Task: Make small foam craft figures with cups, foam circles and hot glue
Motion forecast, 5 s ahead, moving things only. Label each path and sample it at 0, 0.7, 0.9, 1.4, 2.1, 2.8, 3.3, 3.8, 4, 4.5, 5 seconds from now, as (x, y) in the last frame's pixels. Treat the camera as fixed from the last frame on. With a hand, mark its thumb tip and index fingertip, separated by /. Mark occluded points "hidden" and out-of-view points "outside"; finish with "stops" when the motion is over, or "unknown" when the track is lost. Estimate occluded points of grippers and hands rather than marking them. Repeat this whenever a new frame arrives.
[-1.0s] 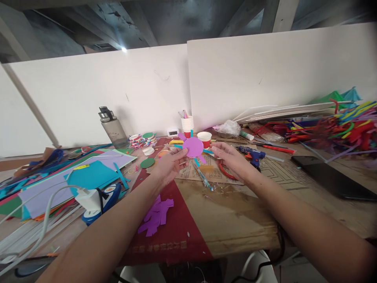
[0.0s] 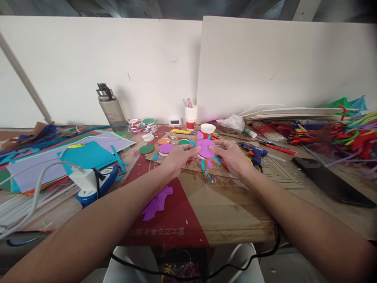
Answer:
purple foam turtle figure with blue legs: (206, 149) (206, 148) (207, 147) (207, 146) (207, 146) (207, 146) (205, 146) (190, 141) (180, 139) (170, 135) (156, 123)
left hand: (206, 147)/(200, 152) (206, 147)/(200, 154) (204, 145)/(201, 152) (206, 149)/(205, 155) (207, 149)/(202, 157) (208, 148)/(205, 155) (205, 148)/(205, 150) (193, 141)/(190, 141) (185, 137)/(180, 138) (173, 133)/(168, 135) (160, 123)/(157, 126)
right hand: (207, 148)/(210, 144) (207, 148)/(211, 143) (208, 146)/(212, 143) (210, 146)/(212, 141) (209, 146)/(213, 141) (210, 144)/(214, 139) (207, 147)/(211, 141) (214, 143)/(214, 145) (217, 144)/(218, 151) (217, 147)/(218, 156) (216, 149)/(221, 160)

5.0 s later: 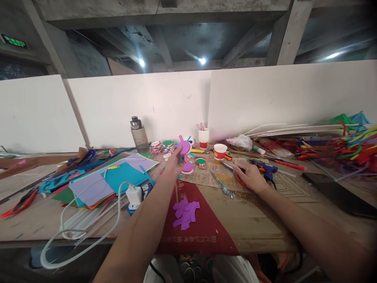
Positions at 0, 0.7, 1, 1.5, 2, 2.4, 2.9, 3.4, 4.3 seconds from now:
purple foam turtle figure with blue legs: (184, 147) (192, 154) (186, 151) (186, 150) (187, 150) (205, 166) (206, 177) stops
left hand: (185, 146)/(182, 148) (193, 151)/(189, 155) (186, 150)/(183, 152) unknown
right hand: (233, 166)/(237, 176) (233, 168)/(235, 177) (233, 167)/(232, 169) (233, 168)/(232, 171) (228, 173)/(226, 175) (222, 186)/(222, 185) (228, 179)/(225, 180) (220, 156)/(220, 156) (221, 162)/(218, 165)

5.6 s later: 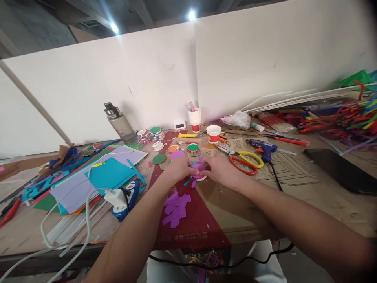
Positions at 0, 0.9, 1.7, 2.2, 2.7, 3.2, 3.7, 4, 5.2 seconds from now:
purple foam turtle figure with blue legs: (199, 171) (193, 146) (189, 143) (194, 146) (188, 144) (183, 144) (183, 149) (187, 149) (192, 154)
left hand: (197, 172)/(190, 170) (197, 143)/(196, 150) (192, 141)/(188, 145) (197, 144)/(192, 146) (191, 141)/(189, 144) (187, 142)/(185, 144) (187, 145)/(185, 147) (189, 144)/(189, 149) (194, 153)/(192, 154)
right hand: (202, 171)/(204, 168) (200, 151)/(205, 148) (202, 151)/(203, 158) (203, 155)/(205, 160) (202, 148)/(204, 156) (200, 168)/(201, 166) (208, 150)/(208, 155) (200, 118)/(199, 122) (191, 105)/(190, 104)

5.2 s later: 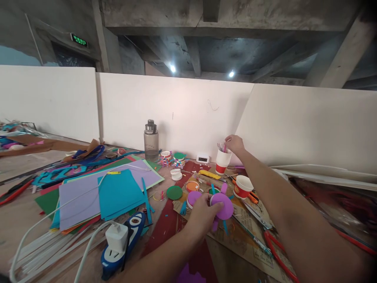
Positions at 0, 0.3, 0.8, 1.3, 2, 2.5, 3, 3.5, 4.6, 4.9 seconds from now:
purple foam turtle figure with blue legs: (221, 206) (226, 218) (225, 241) (227, 244) stops
pink marker pen: (225, 147) (234, 141) (257, 192) (248, 210) (243, 204) (244, 224) (252, 231) (232, 210) (257, 234) (259, 229)
left hand: (223, 204)/(219, 204) (228, 217)/(221, 212) (228, 229)/(216, 226) (249, 211)/(244, 225) (244, 207)/(240, 211) (256, 220)/(240, 219) (252, 216)/(240, 218) (235, 195)/(228, 204) (256, 228)/(244, 234) (250, 222)/(245, 233)
right hand: (225, 144)/(225, 142) (242, 136)/(247, 134) (270, 172)/(268, 173) (260, 201)/(252, 194) (250, 214)/(248, 216) (238, 224)/(232, 194) (234, 224)/(228, 197) (253, 217)/(253, 214) (264, 203)/(262, 201) (260, 208)/(259, 209)

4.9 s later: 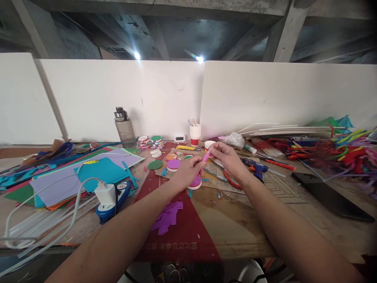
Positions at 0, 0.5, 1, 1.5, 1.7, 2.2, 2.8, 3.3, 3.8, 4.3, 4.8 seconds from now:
pink marker pen: (205, 158) (204, 157) (203, 131) (194, 118) (193, 122) stops
white marker with red end: hidden hidden hidden hidden hidden (192, 124) (195, 117) (193, 145) (196, 150) (191, 152) (190, 157)
left hand: (206, 162)/(203, 170) (205, 163)/(204, 169) (191, 151)/(190, 157) (198, 156)/(196, 172) (197, 155)/(196, 171) (199, 158)/(195, 174) (196, 154)/(195, 167) (192, 145)/(193, 151) (198, 151)/(201, 158) (194, 148)/(197, 154) (194, 149)/(192, 158)
right hand: (209, 149)/(211, 153) (205, 149)/(206, 154) (206, 122)/(208, 125) (198, 112)/(196, 112) (194, 119)/(193, 120) (191, 122)/(190, 119) (197, 110)/(197, 110) (195, 130)/(198, 133) (218, 132)/(220, 139) (207, 148)/(208, 150) (203, 172)/(199, 164)

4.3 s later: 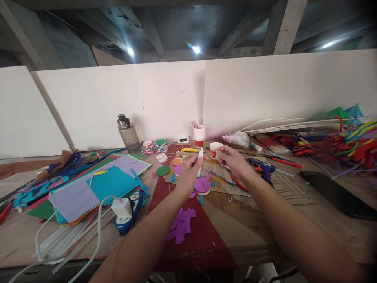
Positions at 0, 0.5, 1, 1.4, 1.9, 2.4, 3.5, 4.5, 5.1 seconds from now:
purple foam turtle figure with blue legs: (202, 186) (202, 186) (202, 186) (202, 186) (203, 181) (203, 178) (208, 164) (208, 165) (206, 172)
white marker with red end: (200, 160) (199, 165) (215, 165) (208, 171) (210, 168) (213, 166) (221, 152) (233, 153) (221, 160)
left hand: (203, 157)/(206, 160) (203, 157)/(201, 165) (204, 158)/(205, 169) (198, 174)/(193, 183) (199, 182)/(196, 182) (199, 179)/(197, 173) (205, 162)/(199, 159) (206, 158)/(203, 159) (210, 168)/(206, 166)
right hand: (215, 154)/(216, 155) (212, 176)/(206, 168) (206, 163)/(200, 159) (202, 170)/(201, 166) (203, 166)/(201, 166) (205, 162)/(204, 162) (210, 155)/(214, 147) (223, 146)/(219, 150) (209, 158)/(208, 159)

